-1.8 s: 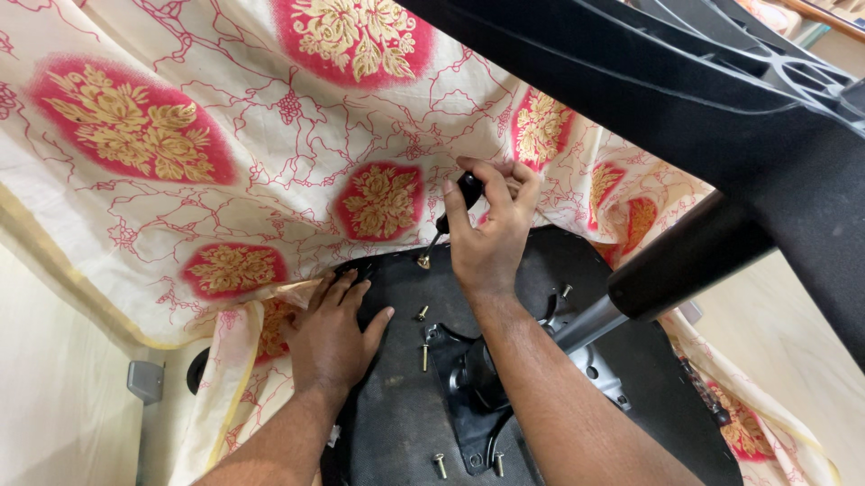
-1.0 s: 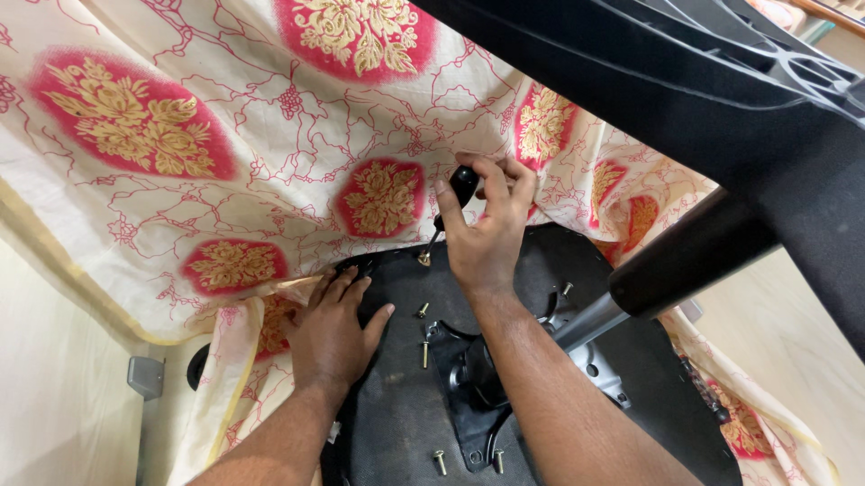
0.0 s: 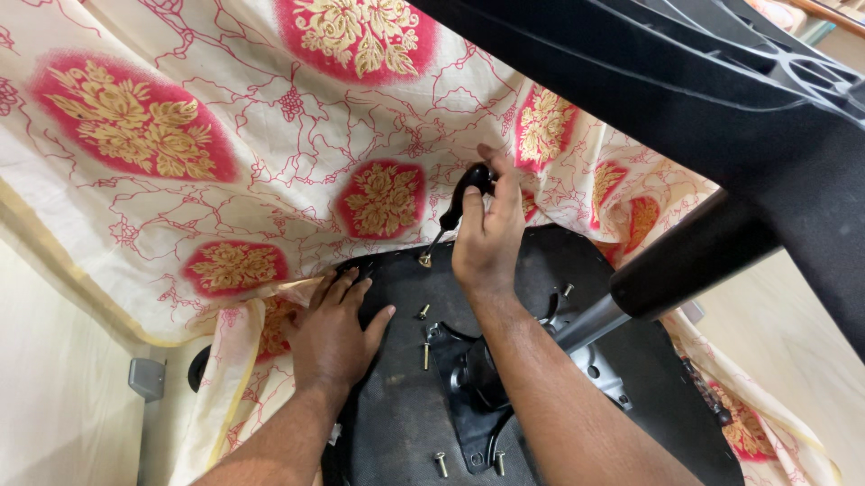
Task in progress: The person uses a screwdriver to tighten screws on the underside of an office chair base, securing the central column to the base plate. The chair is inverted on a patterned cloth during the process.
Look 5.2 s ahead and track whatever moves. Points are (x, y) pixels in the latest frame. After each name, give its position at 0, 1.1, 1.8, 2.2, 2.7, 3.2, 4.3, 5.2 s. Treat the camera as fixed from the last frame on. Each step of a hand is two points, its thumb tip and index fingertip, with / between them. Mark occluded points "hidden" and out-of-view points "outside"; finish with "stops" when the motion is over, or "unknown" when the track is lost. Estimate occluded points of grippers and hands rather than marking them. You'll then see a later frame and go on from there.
right hand: (472, 189)/(488, 155) (441, 191)/(460, 156) (437, 192)/(452, 163) (437, 191)/(451, 164) (444, 187)/(463, 149) (426, 191)/(448, 165) (438, 190)/(455, 164) (460, 187)/(474, 157)

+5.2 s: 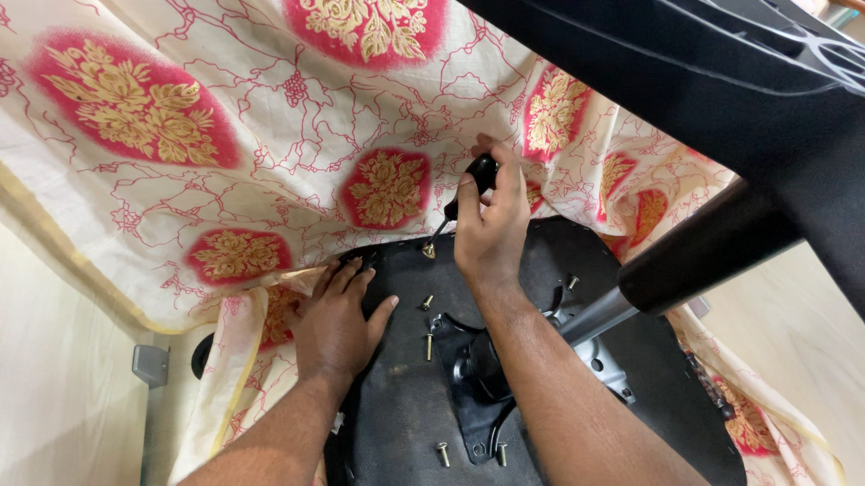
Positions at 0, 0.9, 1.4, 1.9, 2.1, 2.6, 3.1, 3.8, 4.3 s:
black-handled screwdriver: (458, 203) (450, 203) (440, 216) (452, 271) (450, 297) (450, 322) (444, 325) (526, 207) (555, 200)
short silver screw: (427, 302) (427, 302) (427, 302) (427, 302) (427, 302) hidden hidden (485, 248) (492, 228)
right hand: (466, 177)/(480, 147) (463, 176)/(473, 144) (461, 177)/(470, 150) (432, 207)/(444, 201) (416, 244)/(421, 254) (399, 273)/(412, 271) (384, 289)/(386, 283) (530, 173)/(553, 165) (575, 164)/(593, 172)

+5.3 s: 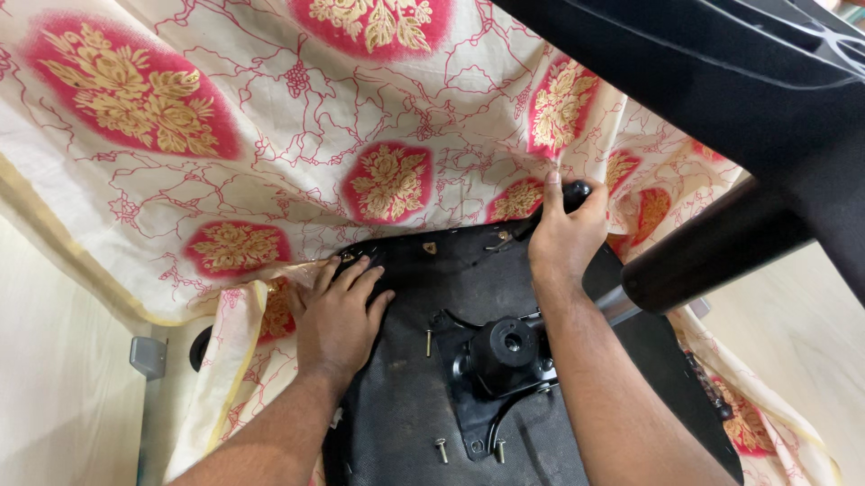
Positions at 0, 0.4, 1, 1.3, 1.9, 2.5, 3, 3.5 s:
black-handled screwdriver: (537, 216) (555, 205) (541, 208) (540, 208) (531, 206) (527, 197) stops
right hand: (552, 176)/(568, 188) (571, 167)/(591, 175) (554, 170)/(574, 177) (553, 170)/(572, 177) (561, 153)/(564, 145) (542, 159)/(560, 147) (554, 161)/(571, 149) (544, 157)/(559, 155)

